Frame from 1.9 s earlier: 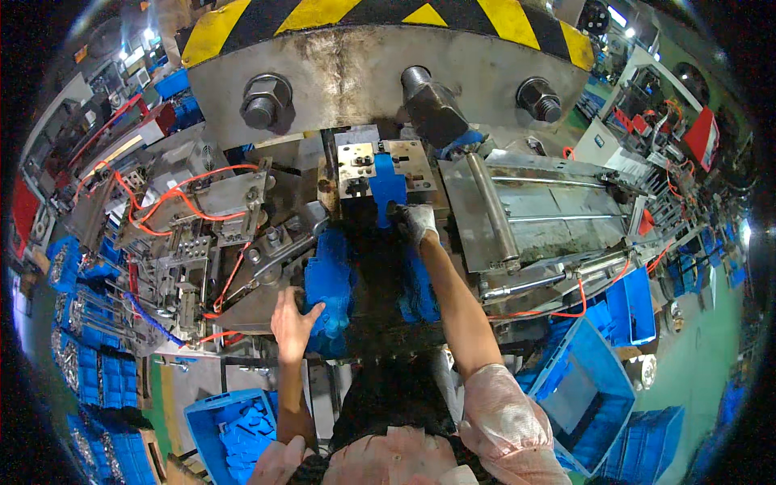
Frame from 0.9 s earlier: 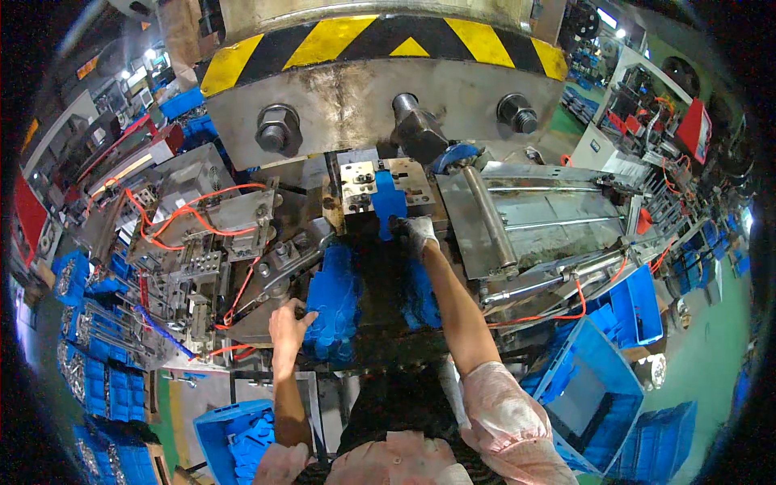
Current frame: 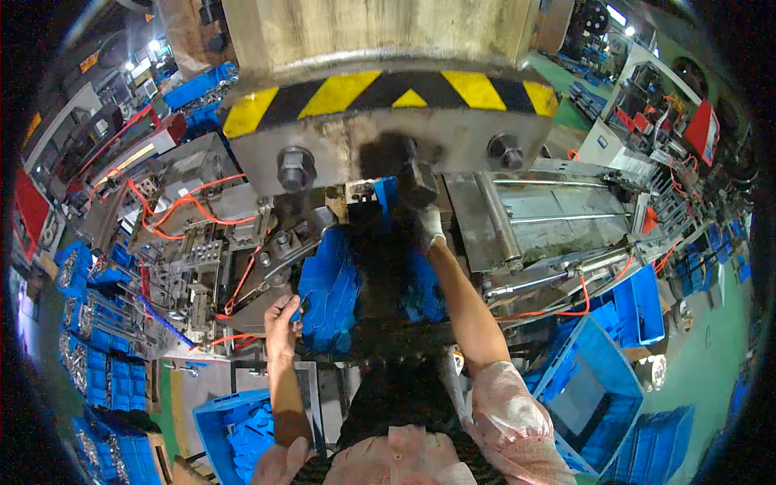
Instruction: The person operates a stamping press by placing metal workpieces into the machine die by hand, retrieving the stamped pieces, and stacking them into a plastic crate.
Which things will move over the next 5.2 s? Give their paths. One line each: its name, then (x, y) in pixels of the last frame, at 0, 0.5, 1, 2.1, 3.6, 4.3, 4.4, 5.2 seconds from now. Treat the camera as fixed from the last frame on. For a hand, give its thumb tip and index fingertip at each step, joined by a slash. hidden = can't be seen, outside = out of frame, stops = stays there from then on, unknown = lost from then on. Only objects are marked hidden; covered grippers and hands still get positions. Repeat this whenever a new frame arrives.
flat blue metal workpiece: (387, 194) (411, 272) (411, 272) (411, 272) hidden hidden hidden hidden
flat blue metal workpiece: (321, 279) (325, 279) (390, 195) (375, 194) (404, 273) stops
flat blue metal workpiece: hidden hidden hidden (317, 288) (333, 282) (372, 199) (376, 195) (381, 194)
left hand: (296, 299)/(297, 304) (321, 307)/(323, 310) (316, 309)/(302, 295) (303, 310)/(295, 307) (318, 301)/(321, 305) (315, 320)/(293, 303) (317, 318)/(294, 303) (307, 313)/(297, 309)
right hand: (407, 208)/(404, 205) (452, 288)/(457, 277) (398, 223)/(395, 226) (384, 220)/(386, 221) (452, 274)/(451, 271) (387, 218)/(386, 226) (388, 215)/(390, 222) (389, 216)/(394, 221)

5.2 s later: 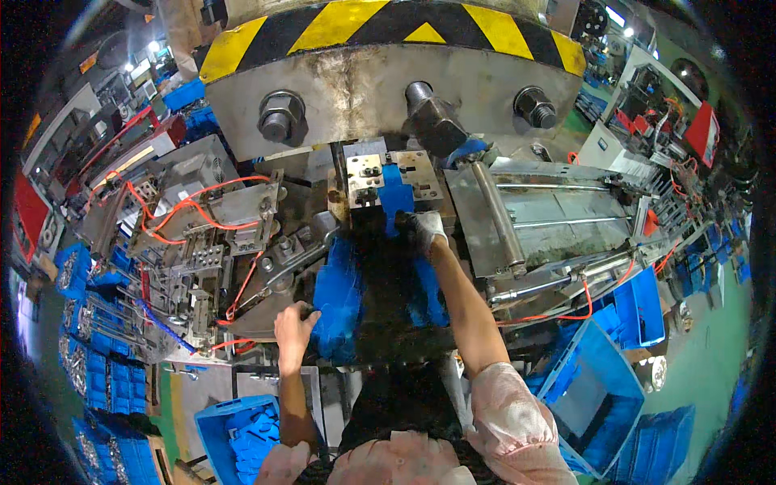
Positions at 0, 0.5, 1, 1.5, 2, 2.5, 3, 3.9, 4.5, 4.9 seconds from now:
flat blue metal workpiece: (395, 198) (389, 200) (409, 218) (440, 248) (437, 279) (437, 279) (437, 279) (437, 279) hidden hidden
flat blue metal workpiece: (336, 290) (329, 290) (337, 285) (346, 284) (380, 258) (399, 197) (407, 194) (398, 203) (435, 215) hidden
stack of blue metal workpieces: (424, 292) (424, 292) (424, 292) (424, 292) (424, 292) (424, 292) (424, 292) (424, 292) (424, 292) (499, 282)
left hand: (318, 315)/(308, 311) (319, 305)/(318, 308) (321, 311)/(325, 315) (332, 309)/(338, 313) (364, 300)/(366, 301) (336, 320)/(320, 300) (332, 321)/(318, 299) (317, 322)/(304, 308) (386, 299)/(363, 272) (435, 271)/(403, 250)
right hand: (401, 220)/(406, 225) (404, 217)/(407, 226) (413, 212)/(410, 212) (463, 263)/(459, 264) (398, 303)/(395, 299) (403, 214)/(408, 224) (406, 215)/(411, 224) (406, 211)/(404, 214) (449, 248)/(446, 250) (464, 314)/(469, 307)

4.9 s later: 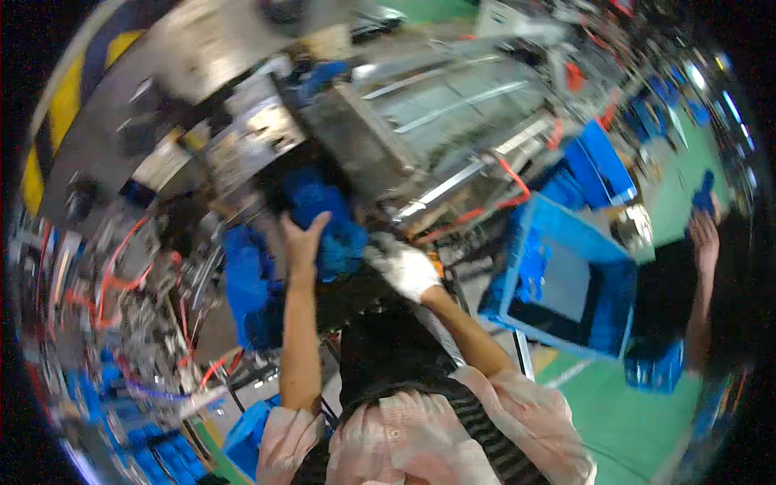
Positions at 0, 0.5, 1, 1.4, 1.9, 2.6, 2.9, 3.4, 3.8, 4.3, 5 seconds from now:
stack of blue metal workpieces: (326, 224) (314, 225) (328, 233) (347, 249) (354, 267) (402, 322) (483, 312) (599, 300) (577, 279) (559, 257) (547, 265)
left hand: (314, 220)/(278, 215) (295, 224)/(263, 209) (303, 242)/(272, 226) (313, 249)/(285, 238) (316, 318)/(302, 292) (355, 303)/(335, 278) (401, 343)/(369, 313) (582, 310)/(569, 277) (577, 288)/(569, 277) (556, 280)/(531, 262) (524, 266)/(542, 237)
right hand: (359, 252)/(370, 239) (314, 245)/(316, 253) (313, 265)/(315, 258) (345, 266)/(336, 256) (393, 255)/(392, 236) (423, 284)/(428, 248) (443, 343)/(450, 298) (582, 303)/(571, 289) (576, 285)/(568, 277) (561, 265)/(552, 260) (547, 278)/(543, 268)

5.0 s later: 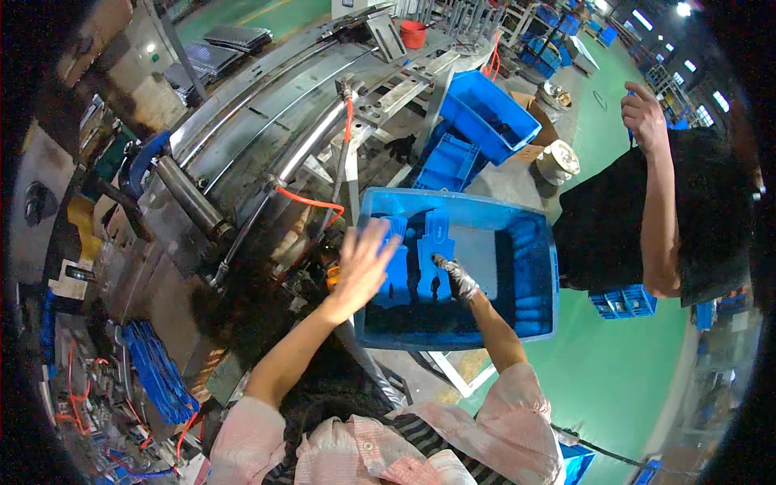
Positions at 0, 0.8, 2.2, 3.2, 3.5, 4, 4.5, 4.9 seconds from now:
stack of blue metal workpieces: (434, 256) (409, 259) (317, 334) stops
flat blue metal workpiece: hidden hidden (150, 378) (143, 380) (132, 326) (122, 272) (138, 239) (127, 259)
left hand: (388, 275)/(395, 237) (361, 282)/(334, 255) (163, 408)/(156, 407) (155, 413)/(162, 419) (150, 405)/(147, 407) (164, 411)/(163, 412) (160, 403)/(157, 403) (159, 403)/(161, 404)
right hand: (443, 267)/(436, 257) (421, 277)/(414, 267) (232, 407)/(226, 396) (184, 394)/(177, 388) (153, 349)/(154, 349) (132, 287)/(133, 286) (147, 257)/(150, 261) (135, 270)/(143, 275)

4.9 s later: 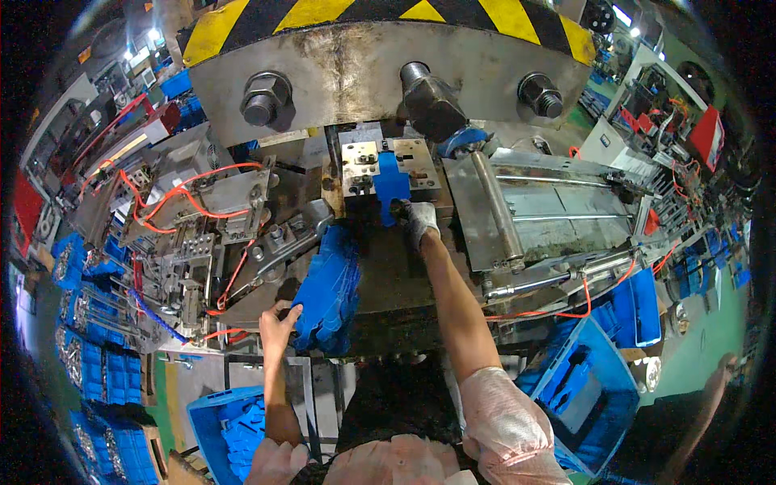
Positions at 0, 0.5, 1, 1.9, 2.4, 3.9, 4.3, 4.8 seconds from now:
flat blue metal workpiece: (390, 186) (387, 186) (371, 193) (392, 199) (399, 270) stops
flat blue metal workpiece: (326, 285) (326, 285) (326, 285) (311, 307) (305, 307) (385, 188) (392, 186) (384, 201)
left hand: (299, 308)/(295, 309) (297, 310)/(291, 308) (299, 310)/(294, 307) (289, 312)/(288, 317) (288, 318)/(287, 332) (307, 306)/(296, 302) stops
right hand: (397, 202)/(399, 213) (393, 209)/(395, 213) (397, 205)/(398, 211) (404, 231)/(400, 233) (420, 304)/(423, 297) (395, 203)/(395, 214) (396, 204)/(397, 214) (403, 203)/(401, 209)

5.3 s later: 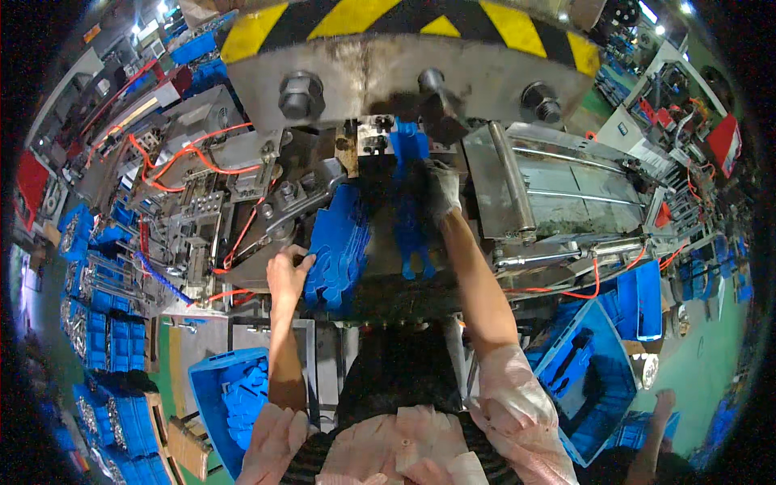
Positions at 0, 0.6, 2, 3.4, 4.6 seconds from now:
flat blue metal workpiece: (409, 145) (417, 231) (417, 231) (417, 231) hidden
flat blue metal workpiece: (335, 240) (339, 241) (419, 146) (403, 161) (423, 227)
flat blue metal workpiece: hidden hidden (349, 236) (331, 243) (373, 229)
left hand: (314, 258)/(307, 255) (321, 278)/(322, 279) (324, 267)/(313, 253) (313, 259)/(312, 260) (347, 268)/(351, 268)
right hand: (425, 173)/(423, 175) (435, 269)/(439, 255) (422, 172)/(421, 177) (418, 165)/(417, 172) (424, 274)/(419, 253)

